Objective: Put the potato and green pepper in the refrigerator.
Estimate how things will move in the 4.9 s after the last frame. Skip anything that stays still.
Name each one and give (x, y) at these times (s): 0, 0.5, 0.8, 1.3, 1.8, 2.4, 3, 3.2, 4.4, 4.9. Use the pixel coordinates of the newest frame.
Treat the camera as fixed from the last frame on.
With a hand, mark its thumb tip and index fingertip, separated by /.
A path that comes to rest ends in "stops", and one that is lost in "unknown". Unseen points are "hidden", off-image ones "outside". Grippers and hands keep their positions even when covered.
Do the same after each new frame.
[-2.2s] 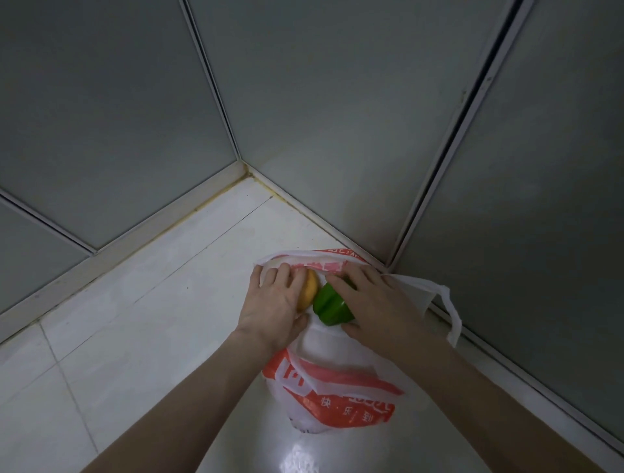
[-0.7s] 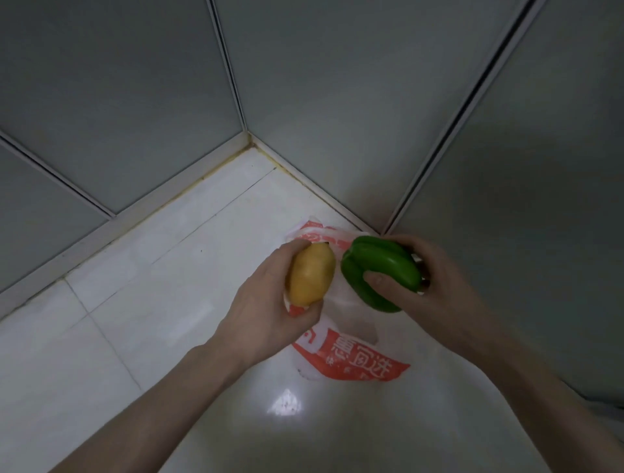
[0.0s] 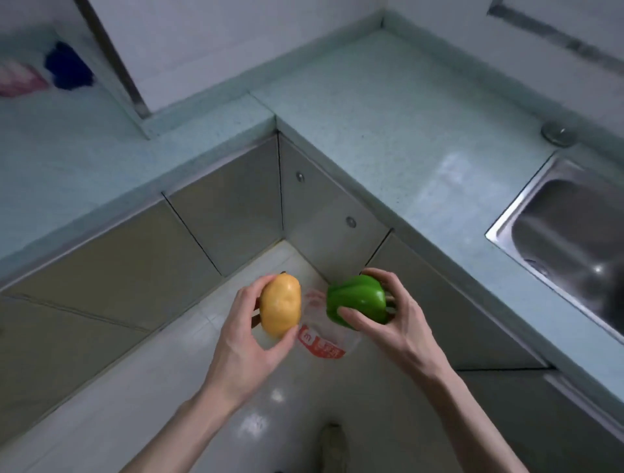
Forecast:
yellow potato: (280, 304) (121, 353) outside hidden hidden hidden hidden hidden hidden hidden
green bell pepper: (357, 300) (344, 298) (214, 329) hidden hidden hidden hidden hidden hidden hidden
left hand: (298, 331)/(278, 279) (162, 460)/(3, 308) unknown
right hand: (340, 316)/(359, 276) (319, 347)/(394, 264) unknown

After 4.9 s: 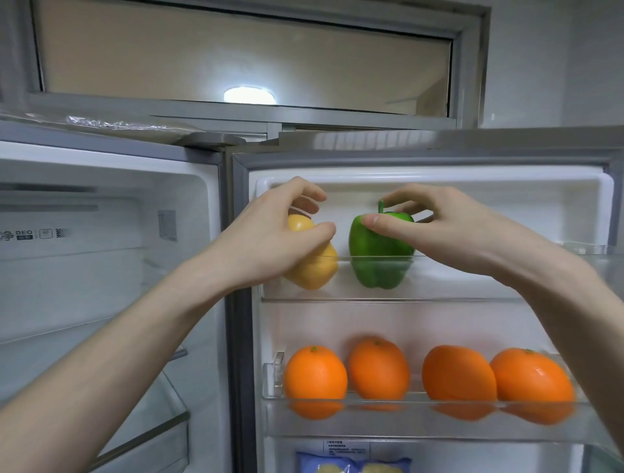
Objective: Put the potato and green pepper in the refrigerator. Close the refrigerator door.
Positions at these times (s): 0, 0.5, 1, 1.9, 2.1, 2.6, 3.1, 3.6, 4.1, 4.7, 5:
refrigerator door: (429, 369) (429, 369) (429, 369) (429, 369) (429, 369) (429, 369) (429, 369) (469, 385) (571, 461) outside outside
left hand: (333, 225)/(329, 199) (321, 216)/(319, 200) (345, 321)/(327, 265) outside outside outside outside outside outside unknown
right hand: (366, 211)/(375, 202) (392, 188)/(388, 186) (430, 313)/(447, 259) outside outside outside outside/(590, 380) outside/(617, 418) outside unknown

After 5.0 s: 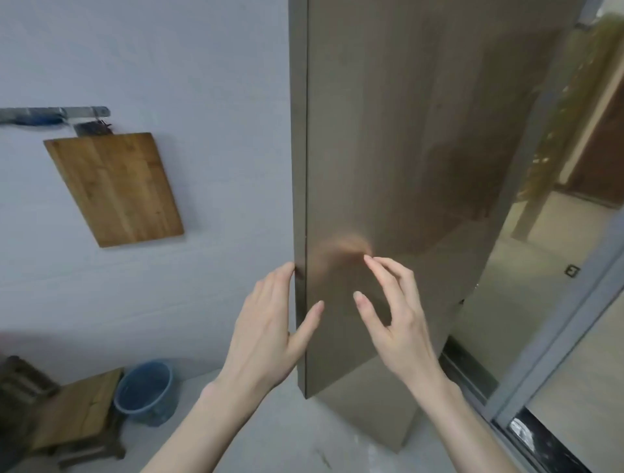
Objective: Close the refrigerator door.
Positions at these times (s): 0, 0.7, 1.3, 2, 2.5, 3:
refrigerator door: (409, 146) (383, 121) stops
left hand: (319, 303)/(295, 265) (299, 222)/(277, 185) (309, 199)/(294, 164) (320, 192)/(309, 161) (330, 202)/(327, 176) (303, 191)/(294, 176)
right hand: (362, 293)/(366, 258) (330, 230)/(338, 191) (330, 208)/(338, 177) (344, 204)/(348, 176) (347, 199)/(353, 172) (330, 189)/(344, 172)

